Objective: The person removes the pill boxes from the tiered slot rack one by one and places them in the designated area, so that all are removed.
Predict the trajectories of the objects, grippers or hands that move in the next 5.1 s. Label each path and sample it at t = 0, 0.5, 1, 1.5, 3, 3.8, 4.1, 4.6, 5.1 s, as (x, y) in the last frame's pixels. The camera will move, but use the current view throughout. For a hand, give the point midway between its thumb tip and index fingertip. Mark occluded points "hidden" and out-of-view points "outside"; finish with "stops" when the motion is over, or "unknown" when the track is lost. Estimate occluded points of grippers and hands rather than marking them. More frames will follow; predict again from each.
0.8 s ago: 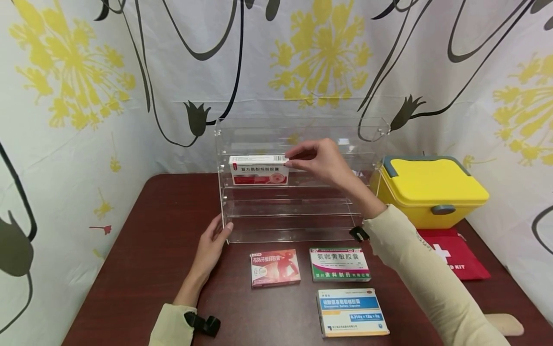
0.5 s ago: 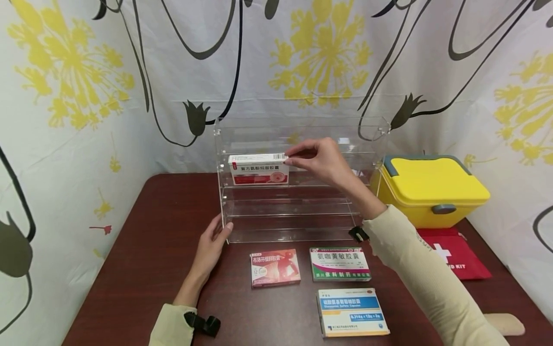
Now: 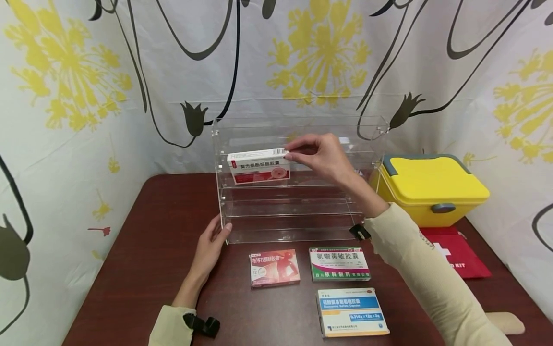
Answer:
white and red pill box: (259, 166) (261, 159) (265, 145) (271, 159) (282, 250) (283, 293) (281, 310) (280, 319) (280, 319)
right hand: (291, 154) (295, 146) (304, 132) (309, 140) (316, 221) (316, 262) (313, 277) (311, 288) (308, 291)

